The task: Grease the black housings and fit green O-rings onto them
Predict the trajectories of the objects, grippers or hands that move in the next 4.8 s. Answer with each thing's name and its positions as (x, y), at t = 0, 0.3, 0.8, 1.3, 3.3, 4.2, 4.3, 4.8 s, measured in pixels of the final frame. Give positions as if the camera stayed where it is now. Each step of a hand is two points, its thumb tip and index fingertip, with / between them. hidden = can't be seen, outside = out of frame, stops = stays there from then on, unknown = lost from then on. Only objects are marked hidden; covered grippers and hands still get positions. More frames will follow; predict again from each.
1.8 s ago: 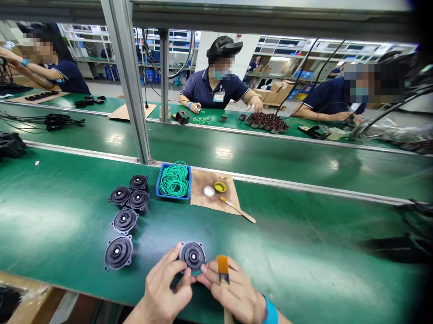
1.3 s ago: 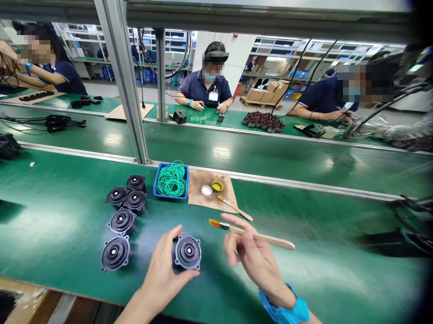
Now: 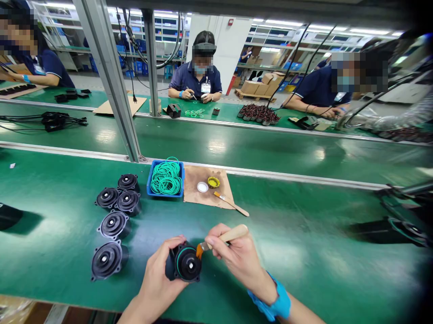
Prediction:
wide wooden-handled brush: (222, 239) (216, 250) (225, 254) (204, 295) (170, 167) (189, 243) (192, 248) (199, 264)
black round housing: (185, 262) (187, 265) (182, 264) (180, 258) (327, 211) stops
black round housing: (108, 259) (108, 259) (108, 259) (108, 259) (166, 252) (165, 252) (165, 251) (168, 249)
green O-ring: (187, 263) (189, 265) (188, 266) (186, 256) (336, 208) stops
left hand: (190, 271)/(184, 245) (185, 268)/(185, 249) (171, 262)/(181, 255) (167, 260)/(173, 248) (174, 263)/(157, 231) (167, 271)/(159, 242) (166, 268)/(159, 250) (156, 261)/(166, 263)
right hand: (206, 235)/(209, 255) (203, 250)/(202, 268) (200, 252)/(207, 272) (185, 296)/(187, 293) (168, 171)/(169, 178) (169, 277)/(182, 257) (171, 272)/(180, 260) (179, 269)/(180, 277)

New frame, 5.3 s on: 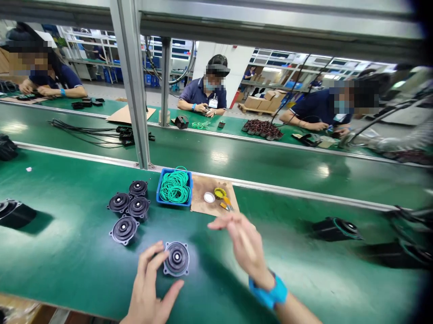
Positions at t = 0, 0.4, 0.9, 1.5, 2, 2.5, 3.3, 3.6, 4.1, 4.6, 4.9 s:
wide wooden-handled brush: (233, 216) (239, 185) (236, 187) (238, 197) (239, 206) (249, 192) (221, 237) (213, 247) (213, 237) (218, 236) (212, 237)
green O-ring: (176, 259) (180, 254) (181, 252) (183, 253) (181, 254) (181, 255) (174, 254) (176, 256) (179, 262) stops
left hand: (170, 270)/(168, 252) (176, 266)/(167, 239) (176, 266)/(167, 239) (177, 267)/(168, 239) (177, 267)/(167, 239) (176, 266)/(167, 239) (172, 268)/(162, 244) (173, 271)/(164, 245) (176, 273)/(169, 248) (170, 268)/(171, 253) (166, 270)/(173, 258)
right hand: (228, 220)/(219, 220) (239, 175)/(231, 188) (234, 177)/(228, 191) (227, 194)/(222, 197) (230, 204)/(225, 204) (250, 187)/(237, 191) (225, 224)/(212, 239) (212, 234)/(202, 254) (210, 229)/(200, 250) (211, 230)/(202, 253) (205, 231)/(198, 256)

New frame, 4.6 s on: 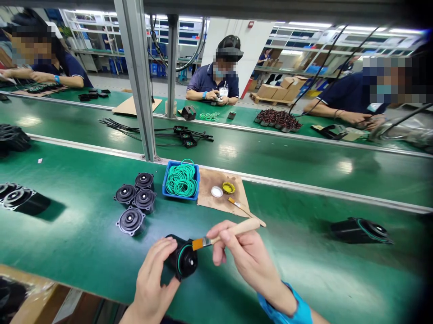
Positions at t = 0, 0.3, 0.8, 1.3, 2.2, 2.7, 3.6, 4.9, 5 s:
wide wooden-handled brush: (226, 233) (220, 234) (210, 264) (221, 272) (223, 247) (215, 223) (200, 185) (209, 244) (207, 245)
black round housing: (181, 257) (180, 256) (175, 255) (176, 254) (203, 257) (248, 245) (331, 222) stops
black round housing: (132, 221) (132, 221) (132, 221) (132, 221) (132, 221) (132, 221) (174, 242) (176, 246) (176, 246)
green O-ring: (185, 260) (186, 259) (182, 256) (179, 254) (209, 259) (260, 244) (342, 219) stops
green O-ring: hidden hidden hidden hidden hidden hidden (180, 188) (175, 239) (176, 238)
left hand: (175, 261)/(176, 246) (171, 263)/(178, 252) (169, 262)/(175, 249) (176, 265)/(167, 242) (200, 267)/(196, 247) (136, 238)/(104, 212) (172, 258)/(163, 222) (173, 265)/(168, 243) (174, 268)/(169, 240)
right hand: (219, 227)/(208, 249) (212, 228)/(204, 252) (197, 264)/(194, 282) (223, 281)/(207, 278) (201, 278)/(219, 257) unknown

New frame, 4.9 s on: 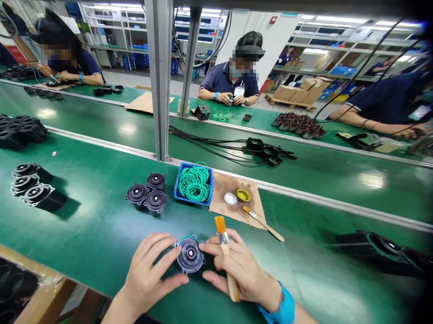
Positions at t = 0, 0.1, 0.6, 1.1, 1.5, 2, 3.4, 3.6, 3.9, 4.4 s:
wide wooden-handled brush: (227, 258) (224, 260) (227, 249) (225, 263) (227, 279) (251, 254) (234, 248) (229, 250) (240, 254) (231, 271)
black round housing: (190, 256) (190, 256) (189, 254) (190, 255) (189, 254) (188, 255) (191, 267) (192, 270) (192, 268) (187, 266)
green O-ring: (189, 248) (189, 247) (191, 250) (190, 253) (189, 257) (188, 255) (192, 267) (195, 272) stops
left hand: (185, 276)/(181, 250) (186, 279)/(182, 247) (191, 282)/(183, 237) (187, 279)/(182, 249) (178, 265)/(185, 271) (189, 270)/(177, 236) (193, 272)/(187, 250) (189, 271)/(189, 255) (179, 270)/(187, 258) (174, 271)/(186, 259)
right hand: (207, 272)/(216, 275) (207, 270)/(215, 273) (202, 269)/(215, 264) (203, 271)/(211, 272) (216, 280)/(203, 285) (250, 264)/(227, 240) (229, 243)/(231, 279) (227, 245)/(223, 280) (232, 248)/(227, 279) (217, 266)/(210, 280)

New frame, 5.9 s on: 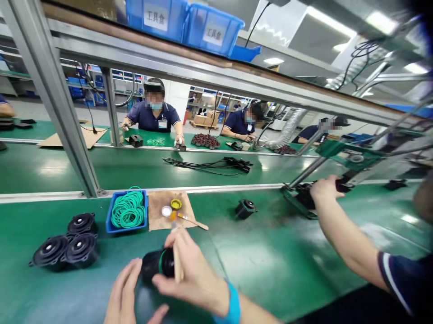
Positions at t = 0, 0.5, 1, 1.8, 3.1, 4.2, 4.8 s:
wide wooden-handled brush: (176, 248) (231, 194) (132, 214) (135, 253) (169, 244) (155, 251) (156, 256)
black round housing: (158, 266) (228, 210) (231, 213) stops
black round housing: (81, 250) (81, 250) (110, 278) (114, 285) (123, 283) (125, 296) (124, 300)
green O-ring: (165, 264) (207, 229) (234, 208) stops
green O-ring: hidden hidden hidden (123, 289) (128, 283) (131, 296) (133, 300)
right hand: (159, 279)/(166, 250) (215, 194)/(229, 201) (127, 215)/(129, 225) (115, 277)/(124, 267) (167, 243)/(153, 246) (144, 254)/(148, 276) (144, 258)/(146, 279)

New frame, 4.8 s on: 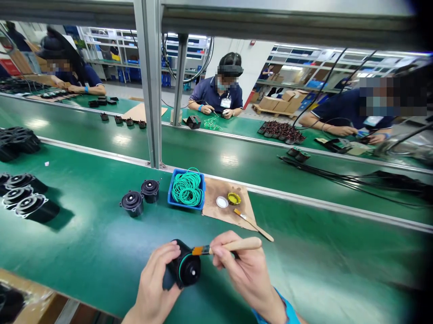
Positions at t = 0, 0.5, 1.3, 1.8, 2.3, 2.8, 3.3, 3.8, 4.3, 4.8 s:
wide wooden-handled brush: (227, 247) (216, 258) (259, 268) (209, 248) (365, 232) (216, 186) (194, 184) (207, 194) (203, 250) (209, 274)
black round housing: (184, 265) (181, 261) (177, 256) (188, 259) (337, 244) (357, 244) stops
black round housing: (150, 191) (150, 191) (150, 191) (150, 191) (150, 191) (160, 216) (180, 258) stops
green O-ring: (188, 268) (188, 263) (177, 256) (191, 259) (277, 250) (369, 241) stops
green O-ring: hidden hidden hidden hidden hidden hidden hidden (186, 212) (181, 257) (181, 259)
left hand: (183, 268)/(181, 254) (172, 268)/(178, 256) (176, 275)/(167, 243) (189, 273)/(180, 251) (143, 208)/(147, 185) (151, 223)/(167, 201) (180, 273)/(177, 240) (178, 272)/(171, 238) (180, 274)/(174, 252) (168, 265)/(173, 255)
right hand: (215, 244)/(212, 263) (204, 256)/(203, 270) (244, 267)/(222, 258) (182, 284)/(205, 261) (332, 226)/(355, 235) (207, 192)/(210, 197) (192, 190)/(191, 196) (189, 201)/(201, 203) (183, 281)/(193, 258) (198, 279)/(187, 282)

